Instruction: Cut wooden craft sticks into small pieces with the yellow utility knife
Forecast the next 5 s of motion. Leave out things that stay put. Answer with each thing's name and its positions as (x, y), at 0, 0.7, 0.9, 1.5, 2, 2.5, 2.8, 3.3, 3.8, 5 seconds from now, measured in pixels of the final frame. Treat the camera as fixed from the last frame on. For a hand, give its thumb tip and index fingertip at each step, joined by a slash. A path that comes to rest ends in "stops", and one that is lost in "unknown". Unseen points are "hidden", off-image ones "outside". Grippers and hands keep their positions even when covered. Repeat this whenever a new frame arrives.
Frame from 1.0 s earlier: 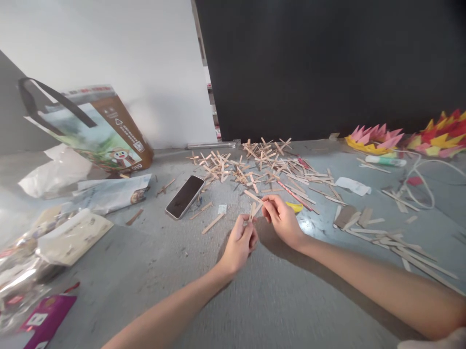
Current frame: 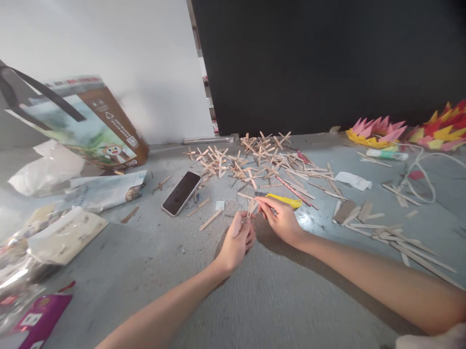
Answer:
thin wooden craft stick: (249, 197) (249, 201) (250, 202) (247, 204) (247, 204) (248, 204) (247, 202) (247, 203) (243, 209) (246, 200)
right hand: (262, 203)/(253, 202) (263, 206)/(256, 209) (265, 205)/(258, 208) (261, 212)/(254, 215) (262, 213)/(255, 216) (266, 203)/(257, 204) (265, 200)/(257, 202) (267, 199)/(257, 202) (257, 212)/(250, 210) (259, 206)/(252, 204)

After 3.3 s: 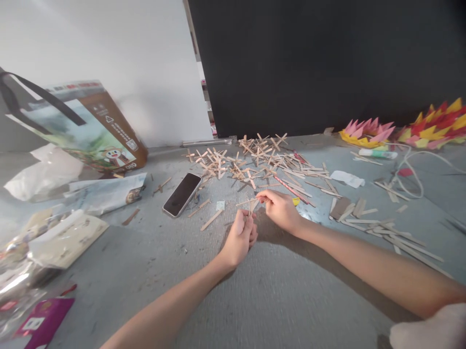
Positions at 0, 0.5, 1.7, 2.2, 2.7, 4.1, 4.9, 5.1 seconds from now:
yellow utility knife: (295, 202) (295, 202) (295, 202) (295, 202) (295, 202) (263, 199) stops
crossed wooden craft sticks: (251, 209) (250, 215) (251, 211) (250, 209) (248, 209) (245, 193) stops
thin wooden craft stick: (247, 202) (243, 208) (246, 199) (246, 199) (253, 189) (267, 184) stops
left hand: (254, 215)/(253, 220) (256, 221)/(254, 224) (252, 214)/(254, 220) (251, 213)/(251, 224) (250, 215)/(251, 225) (247, 196)/(247, 208) (245, 196)/(243, 207) (249, 196)/(249, 208)
right hand: (266, 197)/(256, 200) (257, 210)/(251, 209) (259, 204)/(252, 203) (256, 204)/(250, 205) (265, 192)/(257, 191) (270, 202)/(258, 193) stops

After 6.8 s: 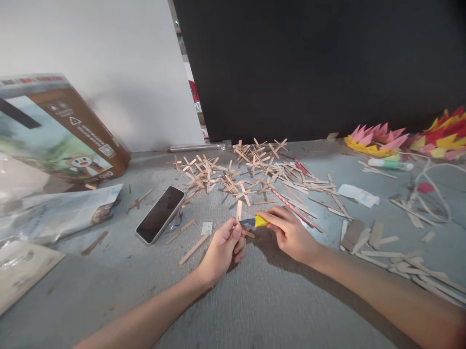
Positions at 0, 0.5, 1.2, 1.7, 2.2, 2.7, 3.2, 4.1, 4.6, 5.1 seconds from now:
yellow utility knife: (261, 222) (261, 222) (262, 223) (262, 222) (261, 223) (262, 223) (268, 239) (271, 240) (269, 246) (264, 230)
crossed wooden craft sticks: (239, 218) (240, 219) (239, 220) (242, 220) (242, 219) (240, 219) (235, 227) (247, 232) (244, 236) (242, 222)
left hand: (242, 224)/(243, 237) (242, 224)/(243, 238) (239, 224)/(242, 238) (242, 225)/(243, 239) (240, 225)/(243, 239) (241, 224)/(244, 237) (240, 226)/(240, 232) (235, 222)/(254, 241) (258, 239)/(252, 257) (246, 227)/(244, 238)
right hand: (271, 223)/(253, 216) (272, 224)/(252, 216) (270, 223)/(251, 215) (271, 223)/(251, 216) (271, 224)/(250, 216) (271, 224)/(256, 218) (259, 244)/(258, 236) (269, 229)/(260, 225) (267, 233)/(256, 224) (265, 233)/(252, 222)

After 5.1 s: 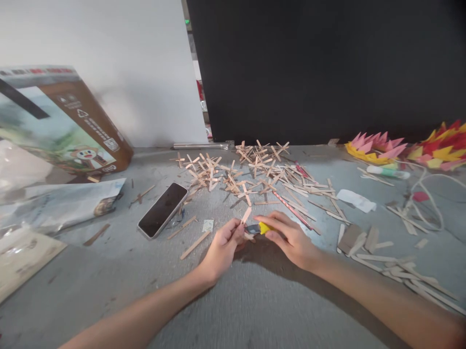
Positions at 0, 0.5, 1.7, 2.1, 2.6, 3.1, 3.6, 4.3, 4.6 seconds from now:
crossed wooden craft sticks: (244, 221) (244, 221) (246, 226) (246, 224) (245, 224) (246, 225) (245, 231) stops
left hand: (248, 225)/(244, 236) (246, 225)/(243, 238) (247, 229)/(241, 245) (247, 228)/(243, 244) (247, 228)/(247, 242) (250, 231)/(249, 244) (248, 235)/(242, 253) (247, 236)/(242, 254) (249, 239)/(242, 256)

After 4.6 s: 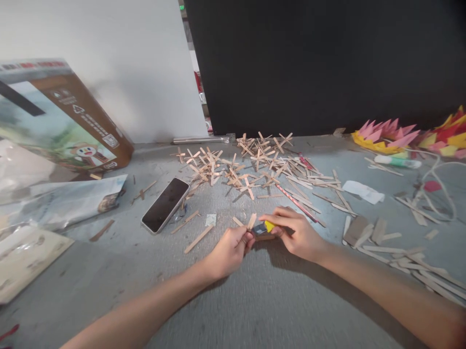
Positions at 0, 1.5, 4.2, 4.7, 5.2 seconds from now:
yellow utility knife: (269, 226) (267, 226) (295, 227) (296, 250) (284, 242)
crossed wooden craft sticks: (249, 227) (248, 225) (254, 239) stops
left hand: (252, 233)/(246, 249) (252, 228)/(247, 247) (258, 232)/(256, 238) (260, 242)/(265, 231) (265, 259)/(265, 237)
right hand: (272, 226)/(257, 219) (269, 226)/(256, 220) (265, 248)/(247, 242) (297, 256)/(289, 252) (283, 248)/(291, 253)

